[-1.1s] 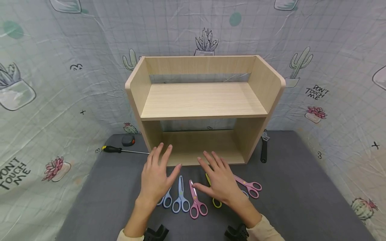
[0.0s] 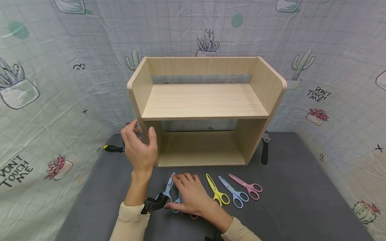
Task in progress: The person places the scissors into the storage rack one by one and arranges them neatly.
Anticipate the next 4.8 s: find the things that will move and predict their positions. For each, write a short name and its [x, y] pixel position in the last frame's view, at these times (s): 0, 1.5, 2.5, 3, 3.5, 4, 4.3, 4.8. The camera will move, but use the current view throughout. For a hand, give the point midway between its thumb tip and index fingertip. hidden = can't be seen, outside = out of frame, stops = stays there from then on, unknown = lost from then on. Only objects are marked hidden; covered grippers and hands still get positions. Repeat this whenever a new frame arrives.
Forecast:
light blue scissors: [167, 191] [165, 192] [166, 190] [163, 194] [161, 193] [161, 195] [164, 193] [171, 184]
left hand: [141, 125] [140, 112] [140, 112] [140, 112] [140, 111] [140, 111] [140, 112] [140, 115]
right hand: [167, 191] [160, 204] [166, 196] [169, 199] [165, 197] [165, 200] [167, 197] [175, 190]

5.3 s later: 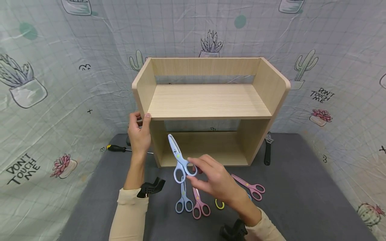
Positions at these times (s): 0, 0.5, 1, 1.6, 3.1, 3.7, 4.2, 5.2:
light blue scissors: [181, 161] [177, 126] [172, 107] [166, 105] [159, 106] stops
right hand: [186, 169] [183, 136] [175, 113] [167, 110] [163, 110] [175, 132] [179, 162] [181, 200]

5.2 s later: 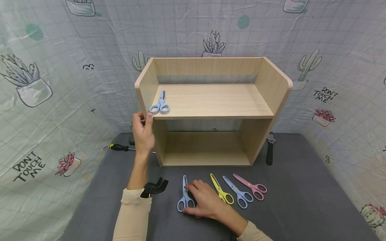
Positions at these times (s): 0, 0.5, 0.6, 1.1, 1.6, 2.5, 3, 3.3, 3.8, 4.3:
light blue scissors: [185, 196] [188, 202] [187, 202] [188, 200] [188, 200] [186, 202] [186, 192] [187, 182] [192, 158] [189, 127]
right hand: [182, 200] [185, 207] [185, 207] [188, 206] [189, 205] [186, 208] [187, 200] [189, 192] [194, 169] [191, 137]

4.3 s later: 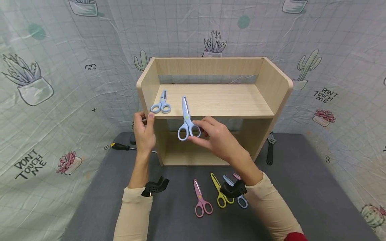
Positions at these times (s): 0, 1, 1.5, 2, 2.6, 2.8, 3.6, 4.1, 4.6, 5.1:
light blue scissors: [188, 122] [183, 103] stops
right hand: [190, 133] [183, 110] [183, 112] [182, 111] [184, 112] [185, 121] [191, 171] [195, 192] [199, 201] [198, 210]

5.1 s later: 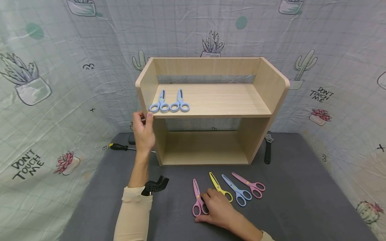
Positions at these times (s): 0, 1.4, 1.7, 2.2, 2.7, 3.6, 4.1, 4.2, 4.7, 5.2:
pink scissors: [198, 199] [193, 194] [192, 193] [192, 183] [196, 157] [202, 105] [200, 102] stops
right hand: [196, 210] [194, 202] [193, 200] [193, 191] [199, 169] [203, 114] [202, 106] stops

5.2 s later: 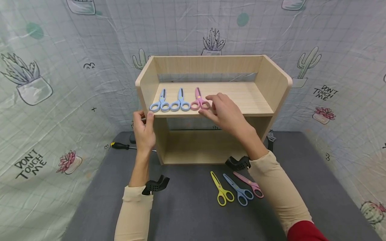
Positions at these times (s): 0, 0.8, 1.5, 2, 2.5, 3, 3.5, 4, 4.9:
yellow scissors: [221, 190] [221, 190] [221, 190] [221, 191] [221, 190] [222, 190] [221, 191] [220, 188] [218, 179]
right hand: [202, 105] [209, 143] [216, 179] [219, 199] [220, 200] [222, 199] [223, 201] [222, 198] [218, 189]

